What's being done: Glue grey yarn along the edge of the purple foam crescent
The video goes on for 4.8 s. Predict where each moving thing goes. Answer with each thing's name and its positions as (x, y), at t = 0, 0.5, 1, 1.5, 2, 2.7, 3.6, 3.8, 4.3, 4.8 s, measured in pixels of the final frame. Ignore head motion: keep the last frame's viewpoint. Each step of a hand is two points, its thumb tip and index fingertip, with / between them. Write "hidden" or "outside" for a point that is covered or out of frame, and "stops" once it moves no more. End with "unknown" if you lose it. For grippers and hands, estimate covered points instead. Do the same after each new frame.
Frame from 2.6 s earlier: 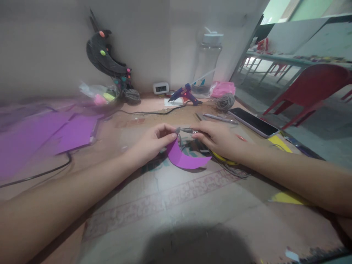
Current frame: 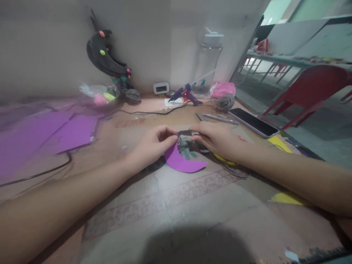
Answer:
purple foam crescent with grey yarn attached: (179, 162) (179, 160) (180, 160) (179, 161) (180, 161) (183, 157) (174, 150) (166, 145) (169, 143) (168, 142)
small metal thread snips: (191, 133) (192, 132) (192, 131) (192, 132) (192, 133) (196, 126) (197, 126) (196, 126) (197, 130) (194, 134)
left hand: (179, 138)/(179, 138) (178, 136)/(179, 135) (177, 136)/(177, 138) (175, 138)/(176, 138) (177, 138)/(177, 138) (179, 136)/(178, 137) (173, 135)/(166, 135) (178, 144)/(172, 144) (181, 141)/(174, 142) (181, 141)/(174, 141)
right hand: (192, 137)/(189, 133) (193, 136)/(189, 130) (193, 136)/(189, 129) (193, 137)/(189, 130) (193, 138)/(189, 130) (195, 131)/(190, 126) (197, 131)/(192, 124) (197, 131)/(192, 124) (198, 136)/(192, 129) (196, 139)/(190, 133)

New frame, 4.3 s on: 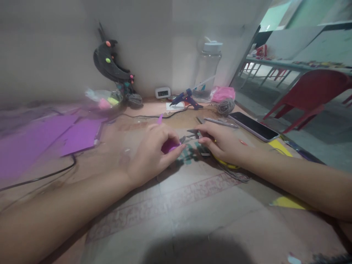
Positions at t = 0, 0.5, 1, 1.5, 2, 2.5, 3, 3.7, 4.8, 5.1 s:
purple foam crescent with grey yarn attached: (171, 146) (170, 145) (172, 151) (173, 156) (183, 158) (185, 162) stops
left hand: (183, 145)/(176, 146) (182, 145)/(176, 145) (180, 139)/(175, 140) (176, 126)/(174, 135) (182, 137)/(181, 139) (183, 140)/(183, 141) (184, 140)/(181, 143) (184, 140)/(182, 143) (182, 140)/(183, 138) (183, 141)/(183, 140)

